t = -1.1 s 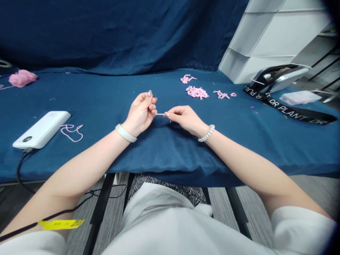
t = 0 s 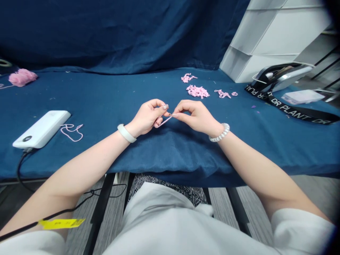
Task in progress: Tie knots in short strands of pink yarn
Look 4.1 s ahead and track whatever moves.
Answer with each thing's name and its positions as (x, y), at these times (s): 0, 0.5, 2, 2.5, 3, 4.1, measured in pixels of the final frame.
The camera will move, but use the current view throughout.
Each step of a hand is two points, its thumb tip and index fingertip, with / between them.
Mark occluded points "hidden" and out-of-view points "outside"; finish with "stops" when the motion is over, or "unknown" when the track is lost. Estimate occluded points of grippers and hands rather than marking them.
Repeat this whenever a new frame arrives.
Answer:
short pink yarn strand: (166, 120) (168, 119) (171, 115) stops
left hand: (173, 106)/(164, 108) (176, 112)/(172, 109) (177, 117)/(162, 112) stops
right hand: (172, 115)/(175, 118) (172, 113)/(175, 118) (171, 114)/(175, 117) (172, 112)/(175, 116) (172, 115)/(165, 115) (172, 111)/(174, 116)

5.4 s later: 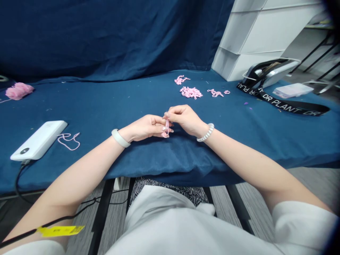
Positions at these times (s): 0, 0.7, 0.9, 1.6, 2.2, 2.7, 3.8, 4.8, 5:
short pink yarn strand: (167, 127) (166, 121) (165, 121) (170, 115) (171, 128) (171, 119) (169, 132) stops
left hand: (169, 131)/(169, 129) (170, 126)/(166, 126) (169, 123)/(166, 125) (164, 121)/(169, 123) (170, 135)/(169, 136) (157, 115)/(164, 112) (169, 127)/(168, 129) (169, 130)/(174, 131) (167, 129)/(174, 130)
right hand: (163, 116)/(168, 122) (163, 114)/(167, 118) (163, 112)/(167, 116) (168, 103)/(170, 112) (162, 110)/(168, 119) (168, 104)/(173, 112) (159, 116)/(170, 122) (159, 119)/(169, 124) (159, 119)/(169, 125)

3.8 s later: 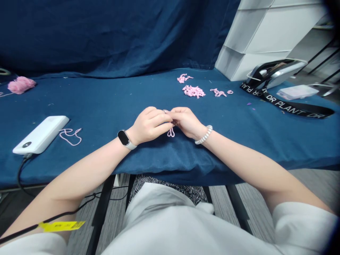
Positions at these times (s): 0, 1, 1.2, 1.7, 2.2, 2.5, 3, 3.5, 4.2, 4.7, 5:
short pink yarn strand: (171, 130) (173, 131) (172, 129) (169, 121) (159, 107) (158, 105) (160, 108) (164, 108) (168, 112) (167, 121) (168, 120)
left hand: (172, 125)/(170, 127) (171, 128)/(176, 129) (169, 127)/(176, 128) (169, 121)/(172, 122) (162, 105)/(164, 111) (160, 99)/(162, 105) (165, 105)/(155, 108) (166, 108)/(162, 105) (171, 113)/(169, 112) (174, 124)/(169, 123) (173, 122)/(165, 122)
right hand: (162, 114)/(173, 120) (161, 117)/(172, 122) (161, 117)/(171, 123) (163, 113)/(170, 120) (163, 112)/(169, 117) (163, 108)/(167, 115) (164, 106)/(169, 115) (164, 105)/(169, 113) (168, 105)/(172, 112) (163, 117)/(167, 119) (163, 115)/(165, 109)

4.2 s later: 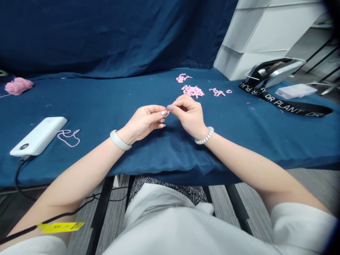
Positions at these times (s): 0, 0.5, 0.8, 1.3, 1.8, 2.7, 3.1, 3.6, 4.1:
short pink yarn strand: (167, 113) (166, 121) (167, 120) (167, 120) (169, 123) (169, 116) stops
left hand: (170, 113)/(168, 112) (173, 124)/(168, 123) (172, 122)/(164, 122) (171, 119)/(165, 120) (172, 122)/(165, 123) (172, 115)/(165, 117) (170, 114)/(166, 116) (170, 115)/(164, 115) (169, 114)/(159, 117)
right hand: (167, 105)/(170, 113) (162, 117)/(166, 120) (162, 115)/(164, 109) (162, 107)/(165, 128) (163, 110)/(168, 124) (164, 105)/(173, 117) (168, 108)/(172, 116) (166, 116)/(172, 122) (166, 117)/(172, 111)

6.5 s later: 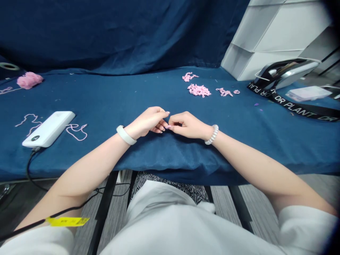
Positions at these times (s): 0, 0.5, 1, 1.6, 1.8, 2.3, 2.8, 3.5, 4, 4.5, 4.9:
short pink yarn strand: (169, 127) (174, 114) (175, 114) (177, 113) (177, 112) (178, 109) (176, 109) stops
left hand: (172, 113)/(166, 117) (175, 113)/(173, 114) (176, 116)/(175, 116) (177, 116)/(176, 116) (179, 115)/(176, 115) (176, 110)/(173, 111) (175, 112)/(174, 111) (173, 111)/(170, 115) (174, 110)/(170, 114) (173, 110)/(170, 114) (172, 112)/(171, 115)
right hand: (169, 128)/(176, 132) (174, 117)/(177, 120) (174, 116)/(177, 118) (172, 115)/(177, 115) (174, 114)/(175, 106) (175, 111)/(177, 110) (174, 112)/(177, 113) (173, 113)/(178, 114) (174, 112)/(172, 112) stops

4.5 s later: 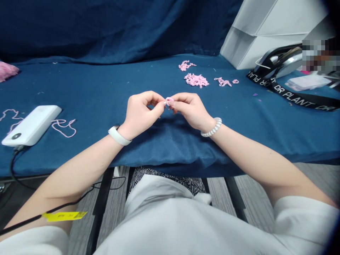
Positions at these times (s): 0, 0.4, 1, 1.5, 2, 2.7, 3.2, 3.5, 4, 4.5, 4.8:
left hand: (168, 102)/(165, 106) (166, 103)/(165, 107) (165, 105)/(164, 102) (167, 102)/(164, 105) (165, 101)/(162, 106) (166, 103)/(164, 106) (164, 106)/(162, 111) (164, 106)/(164, 108) (162, 104)/(165, 100) (166, 107)/(167, 105) (170, 108)/(168, 107)
right hand: (166, 102)/(166, 106) (167, 102)/(167, 105) (165, 101)/(168, 104) (165, 101)/(167, 108) (164, 108)/(166, 109) (166, 103)/(167, 107) (167, 104)/(166, 107) (167, 102)/(165, 104) (167, 104)/(166, 106) (168, 108)/(168, 109) (168, 109)/(168, 110)

